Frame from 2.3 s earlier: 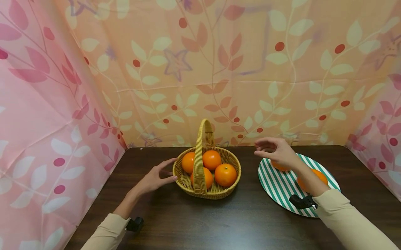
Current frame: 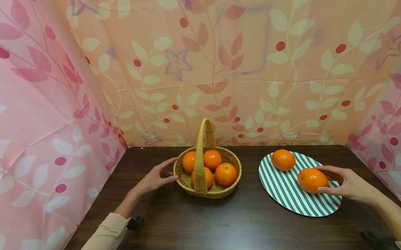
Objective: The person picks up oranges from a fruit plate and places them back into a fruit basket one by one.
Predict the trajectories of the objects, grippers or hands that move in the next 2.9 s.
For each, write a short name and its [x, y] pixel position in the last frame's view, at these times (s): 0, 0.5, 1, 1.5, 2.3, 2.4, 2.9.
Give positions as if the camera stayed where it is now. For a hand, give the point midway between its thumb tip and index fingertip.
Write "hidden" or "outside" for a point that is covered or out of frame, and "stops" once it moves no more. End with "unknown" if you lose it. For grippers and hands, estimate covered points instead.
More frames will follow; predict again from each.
large orange: [313, 181] [314, 172] [308, 157] [286, 151] [252, 149] [248, 149] [232, 150]
right hand: [318, 180] [319, 172] [314, 159] [292, 151] [256, 148] [251, 148] [235, 149]

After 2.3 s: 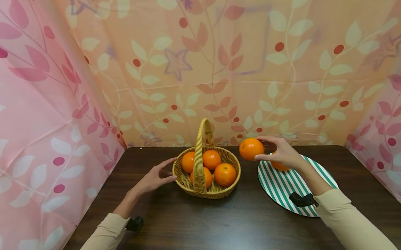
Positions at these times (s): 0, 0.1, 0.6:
large orange: [251, 149] [247, 149] [231, 151]
right hand: [255, 148] [250, 148] [234, 150]

